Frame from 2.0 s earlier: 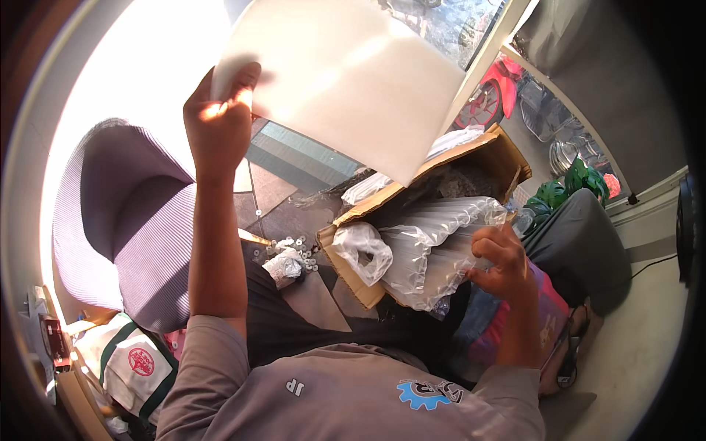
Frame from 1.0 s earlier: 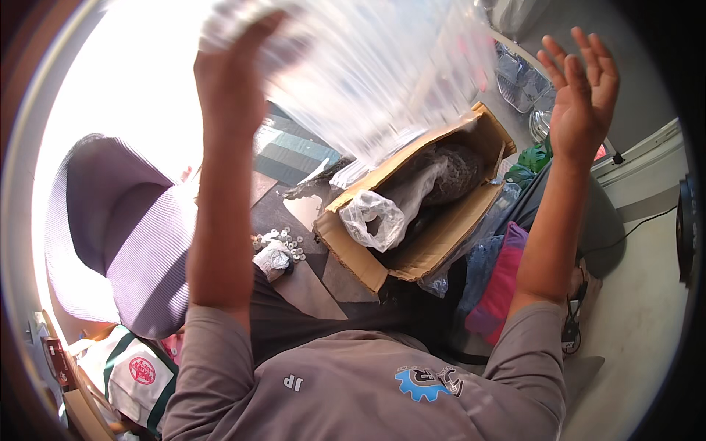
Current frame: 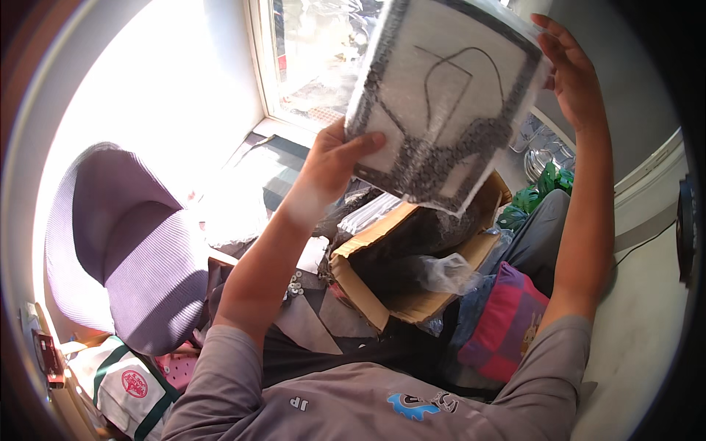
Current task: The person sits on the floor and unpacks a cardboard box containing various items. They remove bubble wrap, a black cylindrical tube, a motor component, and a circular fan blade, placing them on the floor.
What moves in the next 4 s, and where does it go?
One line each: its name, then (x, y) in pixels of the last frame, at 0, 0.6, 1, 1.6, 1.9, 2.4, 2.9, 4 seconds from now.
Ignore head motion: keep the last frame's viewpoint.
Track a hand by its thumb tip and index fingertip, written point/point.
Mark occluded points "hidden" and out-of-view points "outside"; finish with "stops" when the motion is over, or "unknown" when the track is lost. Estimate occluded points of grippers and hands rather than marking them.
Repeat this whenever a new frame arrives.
bubble-wrapped rectangular panel: (443, 99) (214, 196) (240, 212) stops
cardboard box with black wrapping: (414, 245) (410, 240) (412, 244) (412, 218) (412, 218) (412, 218) (412, 218) (430, 258)
bubble-wrapped fan motor with neck: (419, 245) hidden hidden (451, 242) (440, 262) (394, 218) (360, 112) (296, 212)
left hand: (378, 137)/(383, 125) (233, 193)/(231, 185) (261, 238)/(258, 222) (427, 290)/(453, 244) (381, 311)/(411, 302) (341, 212)/(353, 202) (400, 130)/(402, 110) (301, 203)/(289, 204)
right hand: (541, 42)/(531, 29) (456, 253)/(466, 217) (444, 247)/(456, 218) (461, 266)/(460, 258) (433, 312)/(423, 296) (447, 217)/(438, 184) outside (451, 263)/(451, 242)

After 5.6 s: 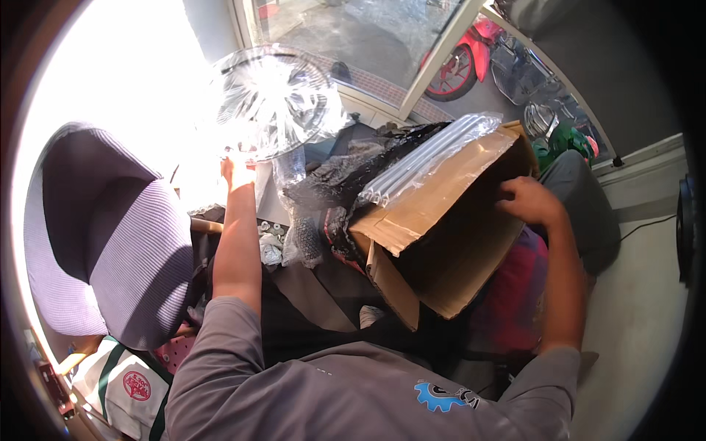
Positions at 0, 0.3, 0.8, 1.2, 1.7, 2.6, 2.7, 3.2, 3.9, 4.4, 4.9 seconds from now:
cardboard box with black wrapping: (436, 215) (435, 210) (432, 211) (430, 196) (409, 197) (385, 207) (385, 207) (385, 207) (417, 188) (420, 226) (412, 220)
plastic-wrapped round fan grille with blade: (274, 101) (239, 146) (226, 150) stops
round black fan base: hidden hidden hidden hidden (571, 161) (316, 94) (310, 103) (309, 133) (330, 129) stops
left hand: (235, 146)/(234, 141) (244, 172)/(255, 176) (300, 180)/(298, 173) (391, 210)/(390, 173) (380, 204)/(372, 170) (182, 185)/(179, 178) (182, 184)/(178, 178) (182, 184)/(179, 181) (364, 188)/(356, 170) (327, 248)/(327, 238) (322, 242)/(320, 232)
right hand: (504, 202)/(510, 193) (463, 218)/(467, 212) (457, 216)/(459, 213) (469, 208)/(465, 207) unknown

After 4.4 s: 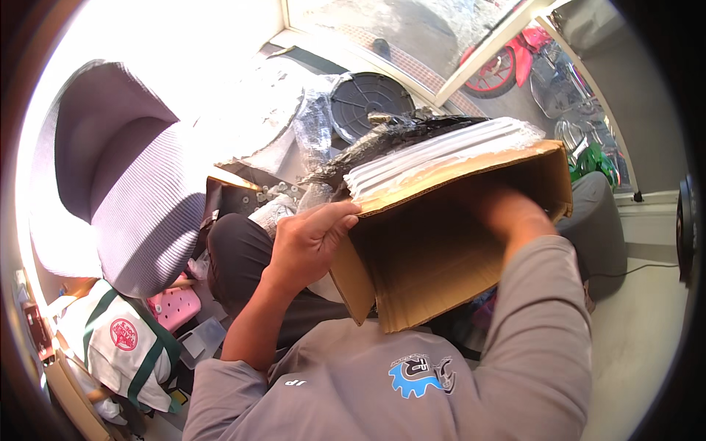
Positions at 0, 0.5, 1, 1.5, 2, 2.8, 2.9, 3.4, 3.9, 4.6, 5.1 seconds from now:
cardboard box with black wrapping: (447, 215) (440, 207) (445, 205) (442, 189) (364, 178) (251, 181) (265, 182) (231, 115) (22, 259) (57, 214) (56, 218)
black cylindrical tube: hidden hidden hidden (553, 115) (576, 179) (410, 173) stops
clear plastic sleeve: hidden hidden hidden (553, 113) (574, 182) (407, 177) stops
left hand: (354, 219)/(354, 208) (349, 212)/(349, 201) (366, 219)/(367, 207) (379, 168)/(379, 157) (227, 207)/(232, 201) (186, 293)/(186, 284) (186, 286)/(185, 277) (85, 225)/(85, 212) unknown
right hand: (421, 204)/(416, 183) (404, 170)/(409, 156) (398, 167)/(400, 154) (558, 140)/(559, 127) (578, 171)/(569, 176) (412, 170)/(423, 166) (402, 152)/(404, 151) (412, 150)/(381, 144) (108, 217)/(117, 207) (146, 202)/(162, 177) (315, 165)/(311, 164)

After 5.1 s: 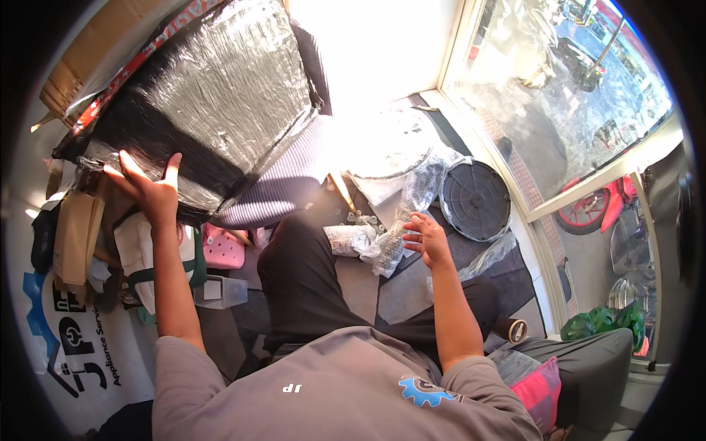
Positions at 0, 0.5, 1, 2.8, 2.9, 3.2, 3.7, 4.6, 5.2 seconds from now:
cardboard box with black wrapping: (188, 105) (186, 94) (239, 126) stops
bubble-wrapped fan motor with neck: (416, 198) (416, 198) (416, 198) (402, 172) (401, 172) (404, 171) (409, 171) (393, 185) (393, 185)
left hand: (178, 153)/(121, 149) (170, 169)/(120, 160) (363, 250)/(362, 224) (346, 209)/(336, 201) (346, 214)/(336, 203) (345, 227)/(340, 206) (349, 222)/(348, 197) (373, 303)/(373, 281) (402, 303)/(399, 293)
right hand: (415, 218)/(411, 215) (497, 246)/(492, 241) (487, 308)/(478, 311) (467, 345)/(447, 358) (466, 345)/(448, 358) (463, 347)/(446, 361) (459, 346)/(444, 360) (474, 314)/(462, 324) (463, 320)/(456, 329)

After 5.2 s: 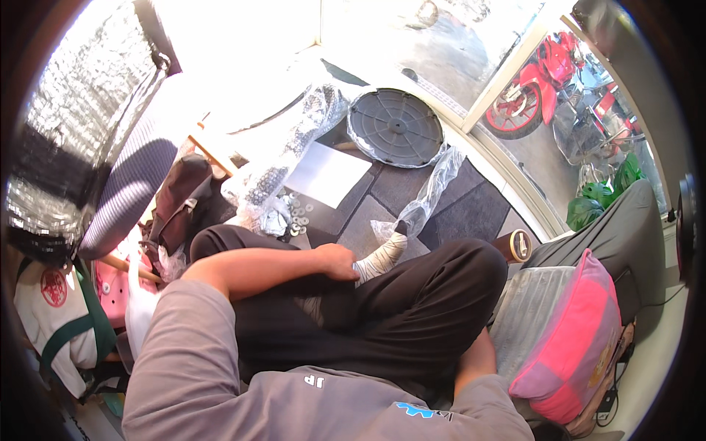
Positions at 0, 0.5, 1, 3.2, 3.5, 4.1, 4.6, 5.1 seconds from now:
black cylindrical tube: (430, 193) (427, 195) (476, 153) (440, 213) (429, 195) (411, 181) (408, 189) (402, 195)
clear plastic sleeve: (427, 197) (422, 201) (471, 159) (546, 129) (555, 166) (516, 205) stops
left hand: (358, 278)/(349, 268) (370, 275)/(366, 261) (387, 244)/(384, 230) (389, 252)/(403, 243) (392, 242)/(399, 230) (346, 197)/(345, 195) (336, 196)/(332, 199) (324, 187)/(328, 199)
right hand: (443, 269)/(440, 284) (421, 190)/(429, 205) (461, 158)/(461, 155) (635, 65)/(622, 56) (584, 109)/(593, 95) (455, 168)/(452, 163) (453, 180)/(454, 178) (439, 208)/(442, 195)

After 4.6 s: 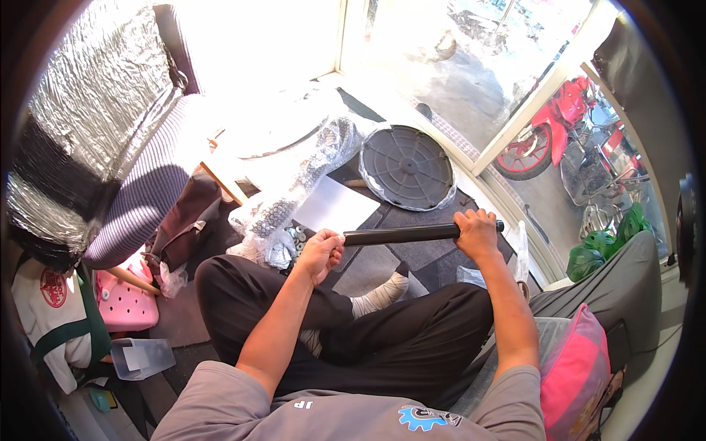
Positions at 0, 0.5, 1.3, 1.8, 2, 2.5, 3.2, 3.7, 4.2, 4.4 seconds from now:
black cylindrical tube: (414, 234) (407, 239) (413, 249) (416, 242) (409, 250) (407, 233) (462, 207) (482, 251) (464, 259) (464, 259)
left hand: (342, 236)/(338, 239) (332, 226)/(334, 237) (339, 235)/(341, 256) (341, 240)/(343, 261) (346, 234)/(346, 254) (377, 244)/(364, 244) (368, 254)/(363, 245) (390, 303)/(382, 280) (401, 299)/(394, 281) (398, 302)/(394, 285)
right hand: (459, 227)/(460, 225) (443, 254)/(446, 242) (445, 260)/(446, 251) (446, 246)/(447, 236) (446, 265)/(450, 255) (440, 248)/(443, 239) (453, 237)/(458, 235) (467, 265)/(479, 268) (523, 272)/(519, 262) (521, 211)/(516, 202)

